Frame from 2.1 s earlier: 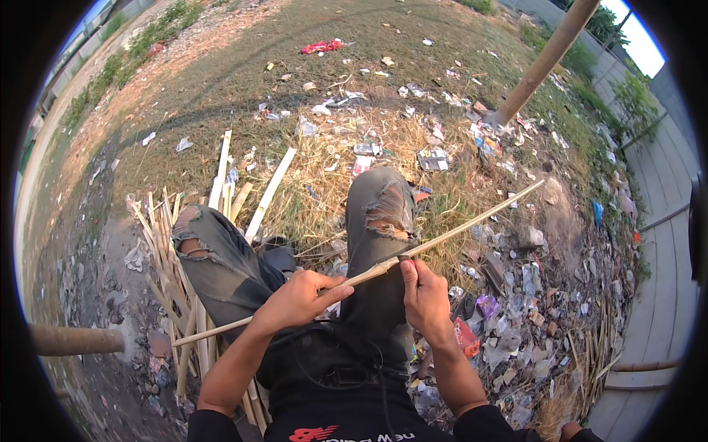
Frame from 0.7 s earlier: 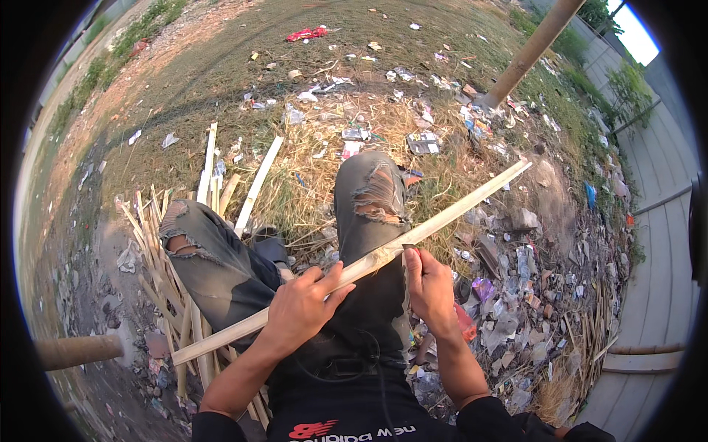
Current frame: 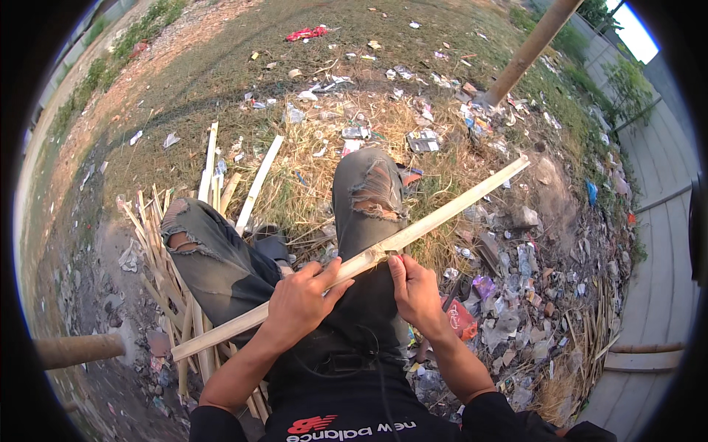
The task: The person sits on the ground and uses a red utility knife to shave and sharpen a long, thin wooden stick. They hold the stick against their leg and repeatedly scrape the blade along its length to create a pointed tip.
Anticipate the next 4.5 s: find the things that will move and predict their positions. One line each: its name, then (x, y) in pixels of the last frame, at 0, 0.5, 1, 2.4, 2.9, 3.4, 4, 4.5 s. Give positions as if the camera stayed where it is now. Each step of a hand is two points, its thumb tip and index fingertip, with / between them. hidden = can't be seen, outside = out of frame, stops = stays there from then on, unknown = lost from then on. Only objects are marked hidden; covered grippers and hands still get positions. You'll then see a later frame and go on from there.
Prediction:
red utility knife: (396, 257) (418, 262) (430, 265) (399, 270) (411, 265) (416, 253) (410, 250) (400, 256)
left hand: (346, 287)/(336, 260) (345, 289)/(337, 261) (345, 290)/(337, 260) (351, 291)/(346, 264) (348, 290)/(351, 263) (353, 291)/(347, 265) stops
right hand: (404, 249)/(407, 263) (397, 262)/(405, 279) (407, 269)/(410, 275) (394, 264)/(399, 288) (392, 263)/(399, 274) (417, 252)/(415, 268) (409, 249)/(399, 259) (400, 254)/(395, 269)

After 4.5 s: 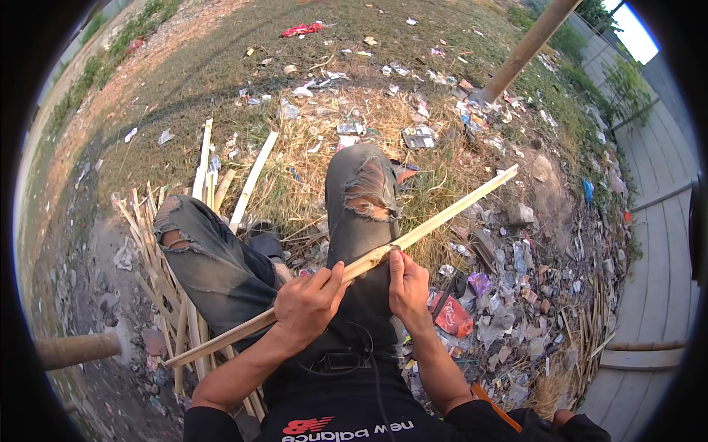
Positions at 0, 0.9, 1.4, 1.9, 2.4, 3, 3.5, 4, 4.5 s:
red utility knife: (396, 253) (405, 263) (418, 257) (392, 261) (407, 274) (414, 240) (395, 250) (398, 265) (398, 255)
left hand: (346, 286)/(342, 264) (341, 286)/(339, 275) (340, 282)/(332, 277) (339, 282)/(329, 281) (347, 279)/(339, 271) (346, 280)/(331, 274) stops
right hand: (396, 251)/(391, 266) (383, 262)/(390, 273) (413, 254)/(412, 269) (388, 256)/(386, 272) (406, 255)/(402, 282) (410, 236)/(407, 253) (384, 248)/(385, 262) (395, 258)/(402, 283) (377, 253)/(395, 268)

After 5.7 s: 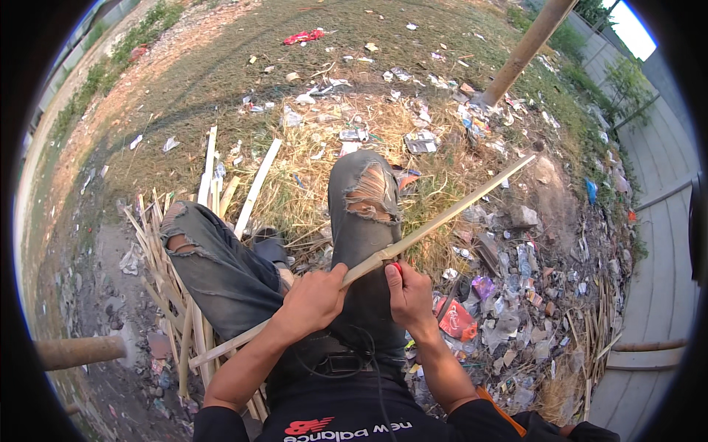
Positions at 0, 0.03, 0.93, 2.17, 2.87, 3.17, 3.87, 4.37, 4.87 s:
long thin wooden stick: (377, 259) (377, 259) (381, 253) (377, 253) (135, 115) (44, 187) (325, 253) (357, 259) (378, 242)
red utility knife: (397, 269) (403, 262) (411, 248) (397, 269) (418, 268) (387, 272) (421, 243) (456, 240) (400, 271)
left hand: (347, 284)/(338, 279) (347, 284)/(338, 279) (351, 281)/(339, 280) (355, 278)/(344, 283) (129, 176)/(128, 178) unknown
right hand: (389, 266)/(392, 278) (396, 259)/(398, 272) (398, 252)/(398, 262) (387, 270)/(394, 289) (382, 277)/(396, 287) (357, 276)/(363, 258) (402, 218)/(397, 216) (453, 212)/(442, 213) (389, 276)/(401, 280)

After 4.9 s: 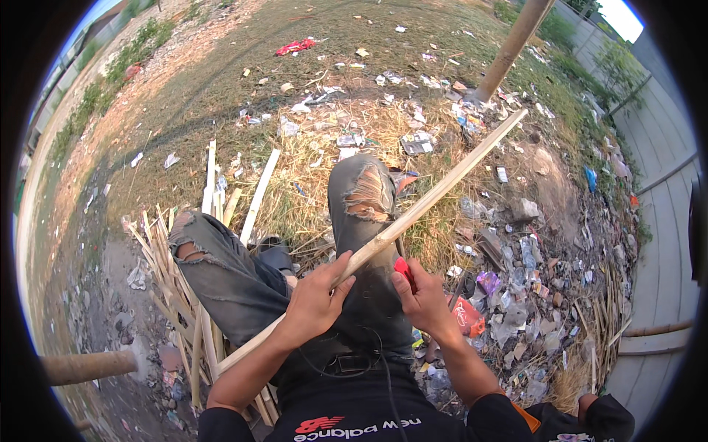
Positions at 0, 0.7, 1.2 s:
long thin wooden stick: (379, 242) (362, 267) (361, 262)
red utility knife: (403, 270) (363, 288) (396, 271)
left hand: (352, 281)/(348, 252) (321, 305)/(325, 277) (321, 302)/(325, 271)
right hand: (392, 275)/(404, 279) (364, 284)/(379, 291) (386, 277)/(400, 281)

